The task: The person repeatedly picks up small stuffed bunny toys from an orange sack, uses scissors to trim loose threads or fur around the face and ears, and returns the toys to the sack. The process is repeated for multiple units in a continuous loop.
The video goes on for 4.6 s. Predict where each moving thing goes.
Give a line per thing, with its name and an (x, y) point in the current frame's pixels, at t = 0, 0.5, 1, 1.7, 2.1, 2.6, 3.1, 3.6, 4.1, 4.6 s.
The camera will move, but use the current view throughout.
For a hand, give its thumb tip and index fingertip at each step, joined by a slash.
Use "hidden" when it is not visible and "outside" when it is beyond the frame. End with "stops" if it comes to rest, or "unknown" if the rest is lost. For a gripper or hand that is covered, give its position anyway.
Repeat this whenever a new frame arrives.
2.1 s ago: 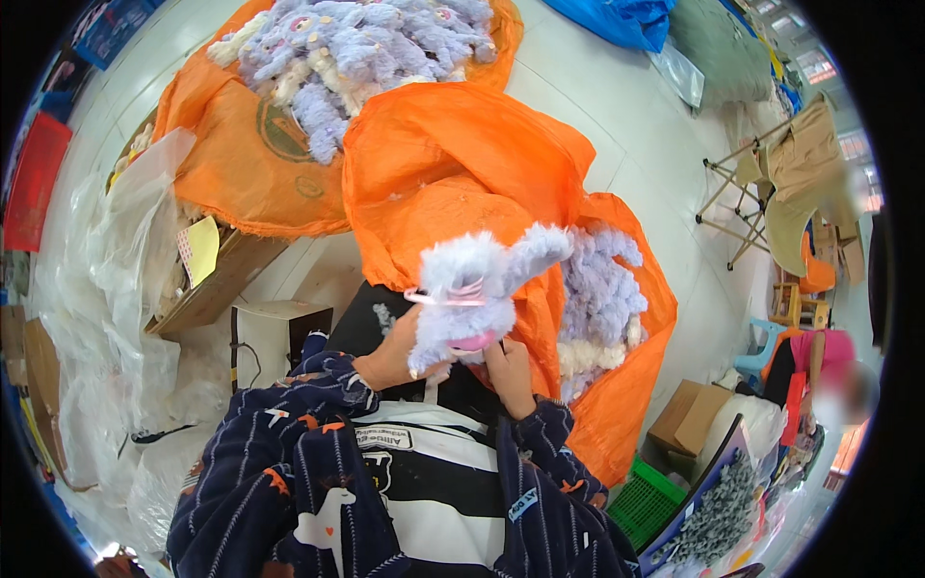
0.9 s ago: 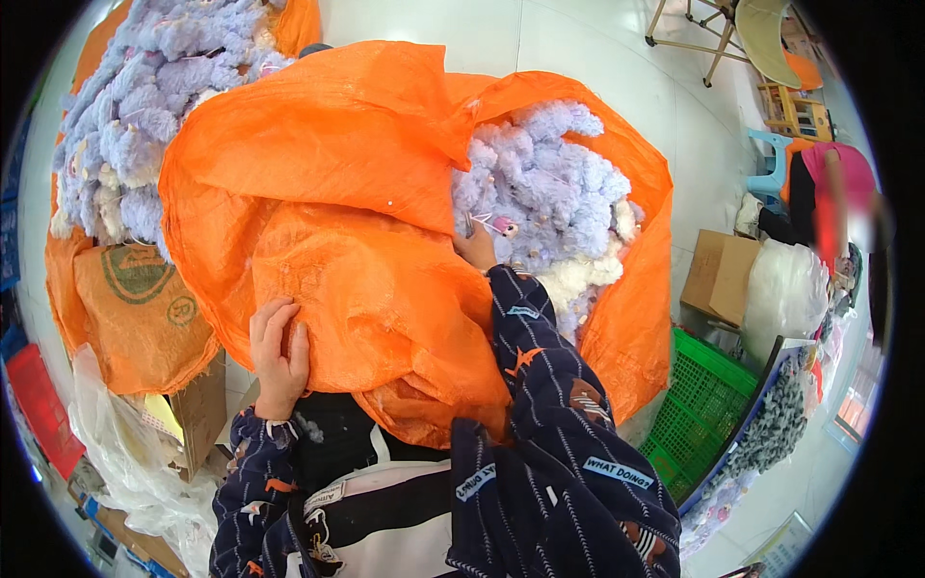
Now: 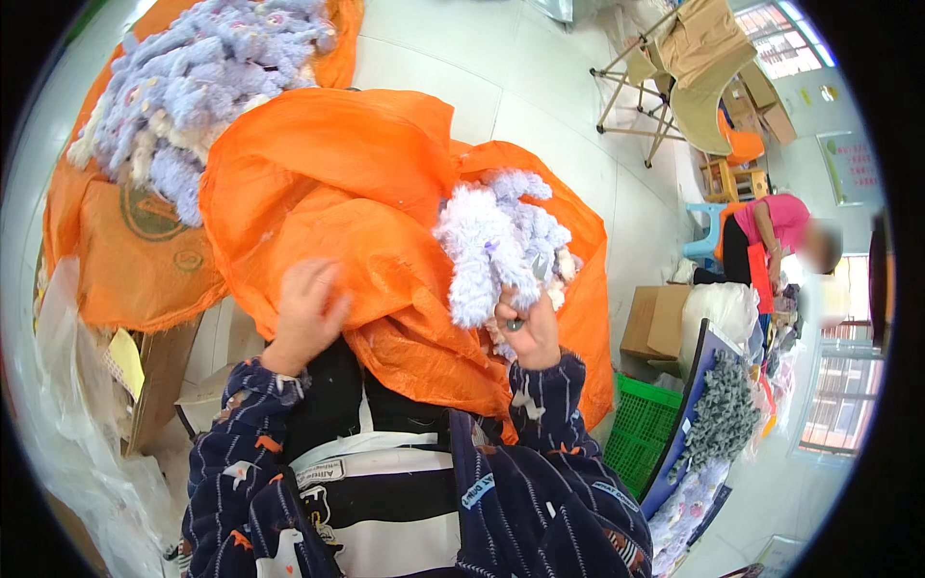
lavender plush bunny: (480, 246) (383, 348) (368, 377) (388, 357) (368, 334) (324, 320) (259, 251) hidden hidden hidden
lavender plush bunny: hidden hidden hidden hidden hidden hidden hidden hidden (527, 254) (501, 262)
small thread scissors: (516, 321) (493, 326) (458, 333) (434, 347) (425, 378) (443, 370) (456, 330) (528, 315) (537, 276) (505, 329)
left hand: (346, 298)/(339, 267) (362, 398)/(385, 370) (354, 344)/(374, 331) (377, 426)/(382, 375) (368, 386)/(376, 359) (349, 369)/(354, 341) (252, 283)/(261, 255) (301, 286)/(299, 265) (296, 281)/(294, 265) (333, 285)/(332, 265)
right hand: (526, 273)/(513, 267) (465, 363)/(425, 375) (417, 345)/(417, 319) (438, 297)/(432, 291) (402, 378)/(409, 370) (410, 378)/(404, 356) (433, 332)/(428, 343) (516, 308)/(516, 317) (517, 274)/(538, 272) (529, 290)/(510, 283)

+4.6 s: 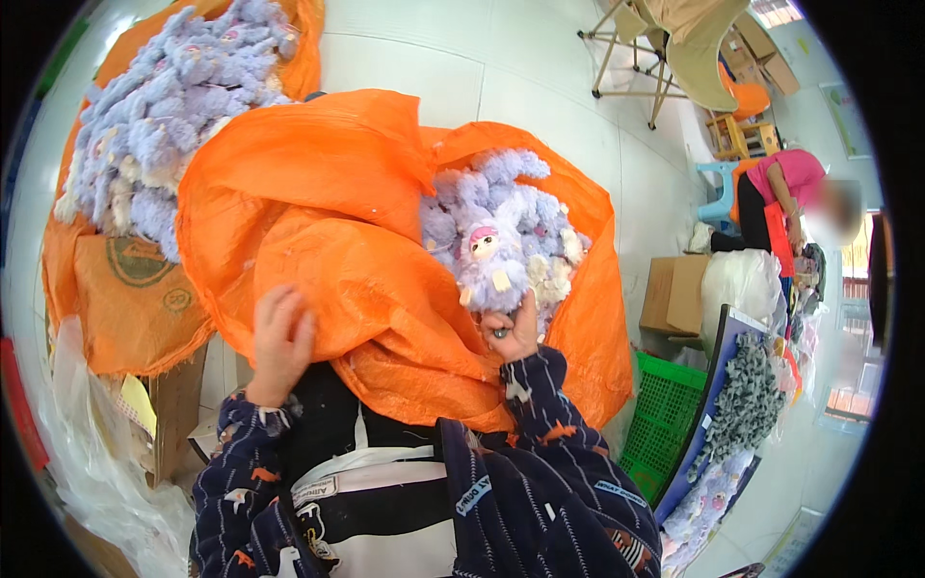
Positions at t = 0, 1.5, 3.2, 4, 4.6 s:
lavender plush bunny: (490, 257) (373, 382) (311, 320) hidden hidden
lavender plush bunny: hidden hidden hidden (491, 246) (489, 213)
small thread scissors: (502, 329) (437, 342) (405, 383) (508, 274) (520, 246)
left hand: (304, 316)/(299, 295) (372, 434)/(382, 405) (326, 385)/(320, 356) (297, 312)/(298, 303) (302, 310)/(308, 302)
right hand: (524, 284)/(502, 278) (392, 352)/(394, 318) (395, 367)/(376, 368) (492, 268)/(492, 274) (492, 249)/(491, 245)

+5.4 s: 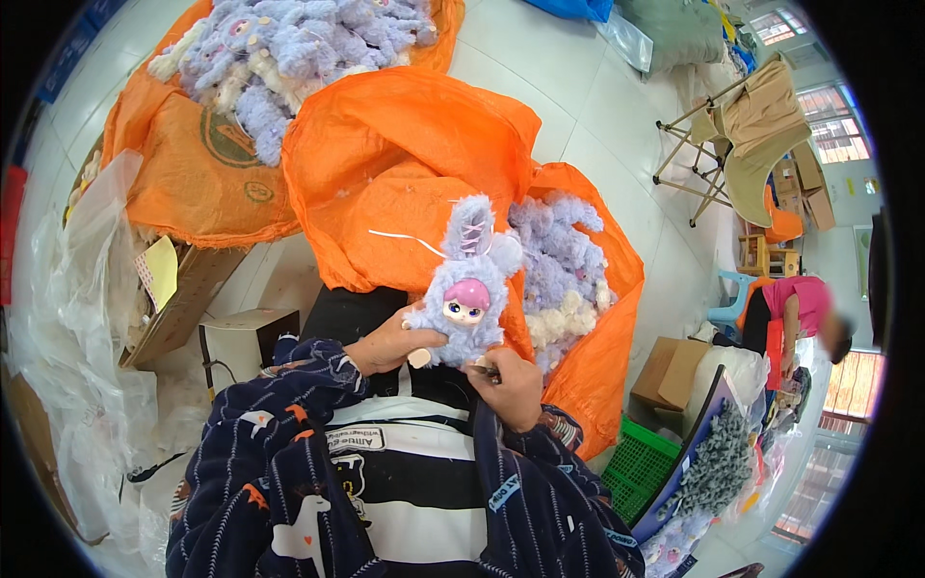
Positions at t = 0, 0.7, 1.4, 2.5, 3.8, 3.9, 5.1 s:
lavender plush bunny: (467, 292) (463, 317) (469, 321) (468, 298) stops
small thread scissors: (487, 371) (526, 301) (539, 311) (524, 334) (499, 311) stops
left hand: (446, 341)/(458, 308) (452, 335)/(458, 296) (438, 324)/(456, 307) (445, 348)/(452, 327) (478, 326)/(463, 280) stops
right hand: (469, 367)/(486, 363) (489, 308)/(490, 292) (514, 295)/(514, 285) (498, 335)/(496, 330) (490, 320)/(502, 298) stops

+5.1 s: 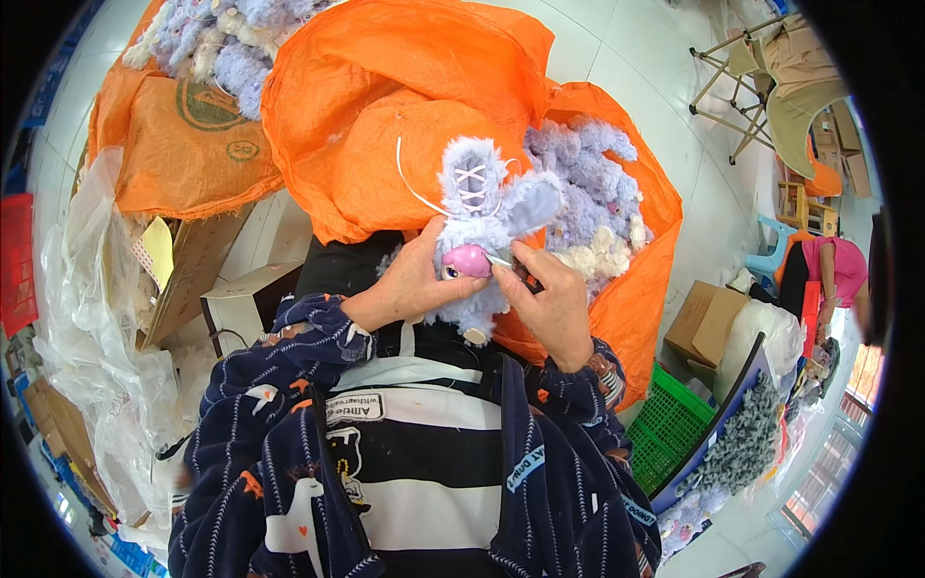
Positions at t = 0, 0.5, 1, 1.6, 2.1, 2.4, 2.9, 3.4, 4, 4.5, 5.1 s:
small thread scissors: (515, 269) (515, 271) (516, 270) (515, 270) (515, 269) (515, 269) (514, 270) (520, 287) (508, 289) (507, 288) (520, 293)

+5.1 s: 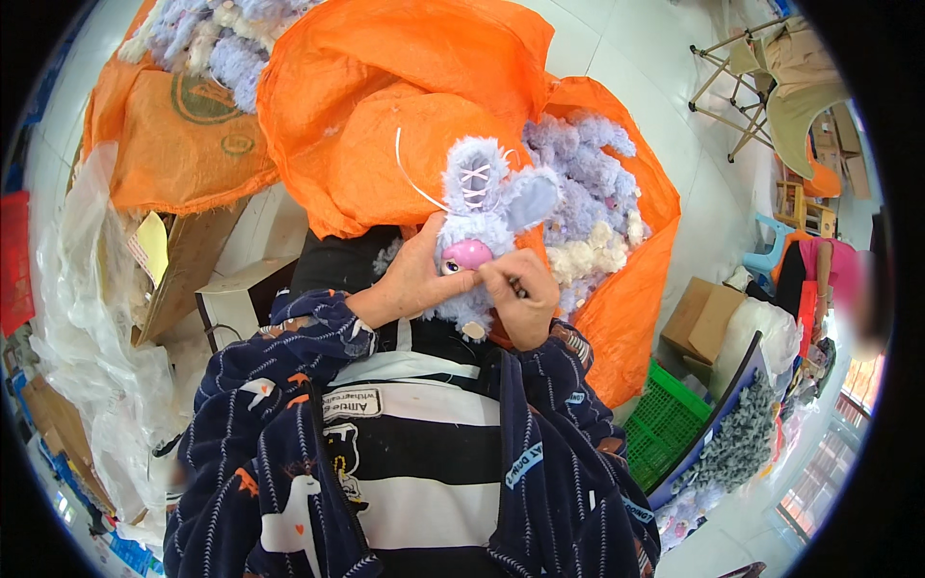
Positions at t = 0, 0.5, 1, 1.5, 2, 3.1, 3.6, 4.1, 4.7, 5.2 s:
small thread scissors: (517, 288) (512, 237) (532, 241) (467, 333) (496, 316) (499, 319) (521, 297) stops
left hand: (478, 276)/(462, 219) (475, 279)/(469, 223) (467, 278)/(464, 218) (438, 296)/(447, 266) (433, 298)/(453, 257) (436, 260)/(451, 260) (437, 260)/(450, 261) (444, 271)/(458, 255) (441, 283)/(459, 260) (435, 285)/(454, 267)
right hand: (482, 274)/(488, 267) (488, 252)/(500, 253) (504, 243)/(506, 247) (459, 342)/(466, 321) (480, 318)/(492, 301) (476, 311)/(487, 297) (502, 287)/(506, 279) stops

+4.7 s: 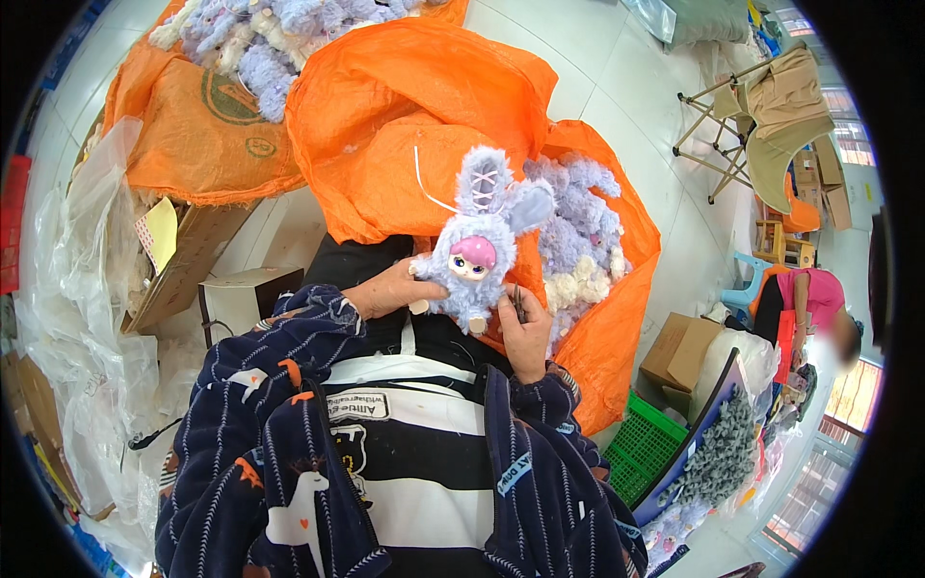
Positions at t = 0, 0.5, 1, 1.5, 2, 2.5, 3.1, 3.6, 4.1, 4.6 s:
small thread scissors: (519, 305) (516, 306) (516, 306) (513, 307) (633, 460) (622, 446) (500, 298) stops
left hand: (446, 294)/(461, 275) (439, 296)/(456, 282) (436, 296)/(454, 277) (467, 286)/(459, 230) (468, 288)/(459, 239) stops
right hand: (503, 298)/(501, 286) (501, 299)/(500, 289) (497, 301)/(496, 292) (498, 303)/(496, 296) (602, 515)/(540, 516) (604, 504)/(533, 510) (476, 281)/(483, 252) (475, 278)/(476, 253) (475, 281)/(477, 257) (478, 274)/(481, 255)

